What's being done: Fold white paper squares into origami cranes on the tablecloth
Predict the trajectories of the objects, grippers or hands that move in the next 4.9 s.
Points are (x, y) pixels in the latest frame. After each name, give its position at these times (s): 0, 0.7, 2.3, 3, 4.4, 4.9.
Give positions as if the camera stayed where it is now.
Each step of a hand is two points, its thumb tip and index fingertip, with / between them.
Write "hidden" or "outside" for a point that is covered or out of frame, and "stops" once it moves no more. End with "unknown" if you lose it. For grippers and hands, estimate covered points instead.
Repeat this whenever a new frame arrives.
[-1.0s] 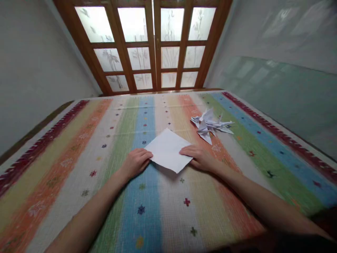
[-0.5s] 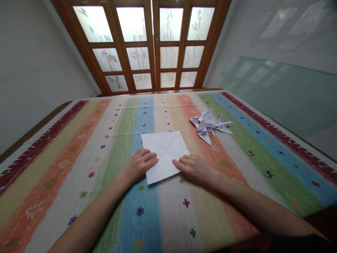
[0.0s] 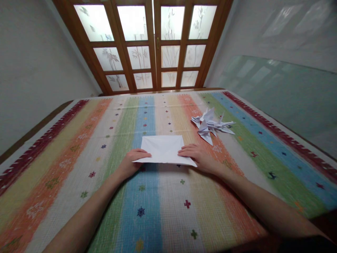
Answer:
white origami paper sheet: (164, 150) (164, 145) (156, 157) (154, 156) (163, 149) (161, 152)
left hand: (145, 159)/(151, 158) (147, 155)/(148, 153) (142, 142)/(145, 132) (165, 184)/(156, 162) (161, 145)/(161, 145) (158, 145)/(156, 146)
right hand: (184, 160)/(177, 158) (183, 150)/(181, 152) (162, 177)/(156, 160) (169, 160)/(163, 154) (170, 152)/(169, 151) (163, 151)/(163, 151)

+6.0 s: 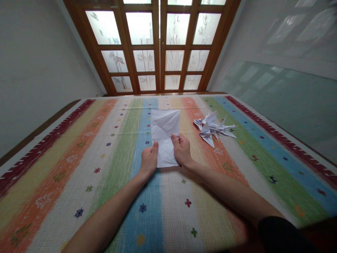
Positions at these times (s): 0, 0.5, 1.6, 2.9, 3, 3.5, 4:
white origami paper sheet: (165, 138) (160, 138) (151, 144) (164, 150) stops
left hand: (159, 141)/(157, 155) (155, 140)/(158, 140) (157, 150)/(157, 142) (155, 146)/(151, 136) (152, 148)/(150, 136) (161, 157)/(163, 149) (165, 161)/(167, 149)
right hand: (172, 135)/(171, 142) (177, 145)/(189, 128) (169, 142)/(167, 141) (176, 158)/(167, 157) (178, 160)/(169, 161) (175, 149)/(172, 146) (177, 149)/(176, 143)

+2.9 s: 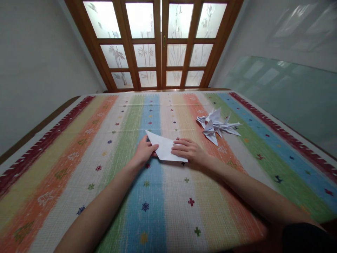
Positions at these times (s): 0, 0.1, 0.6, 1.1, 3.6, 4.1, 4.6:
white origami paper sheet: (166, 148) (166, 151) (166, 150) (167, 149) (168, 142) (171, 141) (171, 146)
left hand: (157, 144)/(153, 134) (154, 146)/(151, 134) (163, 155)/(165, 147) (167, 159)/(169, 147) (176, 155)/(165, 131) (179, 156)/(165, 130) (170, 149)/(165, 132)
right hand: (178, 156)/(169, 155) (180, 158)/(171, 159) (177, 147)/(174, 144) (179, 147)/(178, 141) (165, 147)/(163, 136) (170, 144)/(180, 124) (174, 141)/(172, 138)

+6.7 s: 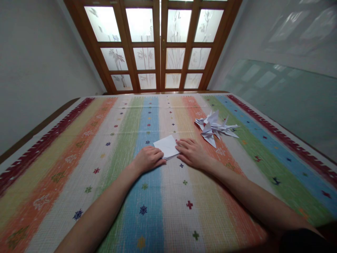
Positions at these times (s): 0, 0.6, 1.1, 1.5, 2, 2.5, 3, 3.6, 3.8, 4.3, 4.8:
left hand: (167, 162)/(162, 158) (163, 150)/(162, 153) (164, 148)/(160, 153) (167, 146)/(160, 151) (181, 175)/(175, 153) (178, 178)/(174, 153) (167, 157)/(166, 150) (161, 154)/(166, 150) (161, 154)/(166, 151) (162, 158)/(169, 152) (167, 161)/(169, 153)
right hand: (178, 156)/(175, 150) (175, 153)/(177, 154) (173, 149)/(175, 152) (174, 149)/(176, 150) (176, 149)/(177, 149) (179, 142)/(174, 135) (179, 144)/(173, 142) (176, 149)/(176, 152) (172, 145)/(174, 148) (173, 145)/(177, 145) (174, 152)/(170, 151)

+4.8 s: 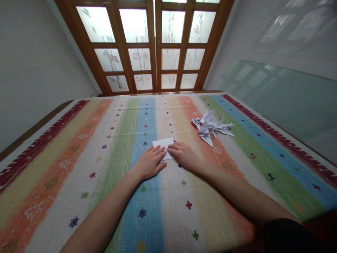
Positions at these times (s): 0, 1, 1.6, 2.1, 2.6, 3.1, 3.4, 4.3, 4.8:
left hand: (165, 162)/(167, 153) (160, 148)/(164, 142) (152, 153)/(157, 153) (165, 155)/(163, 154) (166, 156)/(163, 153) (159, 151)/(159, 152) (160, 154)/(160, 154) (164, 162)/(163, 136) (166, 149)/(159, 134)
right hand: (172, 152)/(168, 151) (163, 168)/(160, 150) (178, 146)/(174, 150) (179, 155)/(175, 154) (179, 150)/(178, 153) (179, 155)/(175, 156) (167, 157)/(167, 156) (174, 155)/(166, 144) (178, 158)/(168, 147)

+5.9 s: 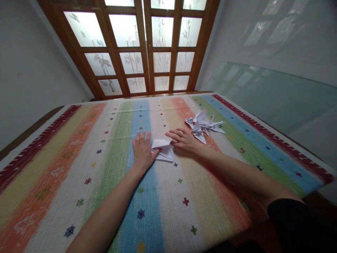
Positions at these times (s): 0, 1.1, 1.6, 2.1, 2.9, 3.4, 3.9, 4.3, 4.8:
white origami paper sheet: (163, 150) (163, 149) (163, 148) (161, 149) (162, 148) (156, 158) (161, 157) (162, 156) (165, 155)
left hand: (159, 147)/(151, 134) (164, 158)/(163, 157) (160, 155)/(162, 157) (159, 156)/(160, 154) (161, 159)/(160, 157) (154, 143)/(154, 142) (156, 152)/(156, 151) (160, 158)/(160, 156) (161, 163)/(161, 148)
right hand: (172, 143)/(169, 145) (173, 147)/(164, 148) (165, 143)/(166, 144) (163, 142)/(163, 143) (164, 142)/(165, 142) (162, 142)/(162, 142) (164, 147)/(161, 149) (167, 159)/(162, 160) (171, 173)/(163, 175)

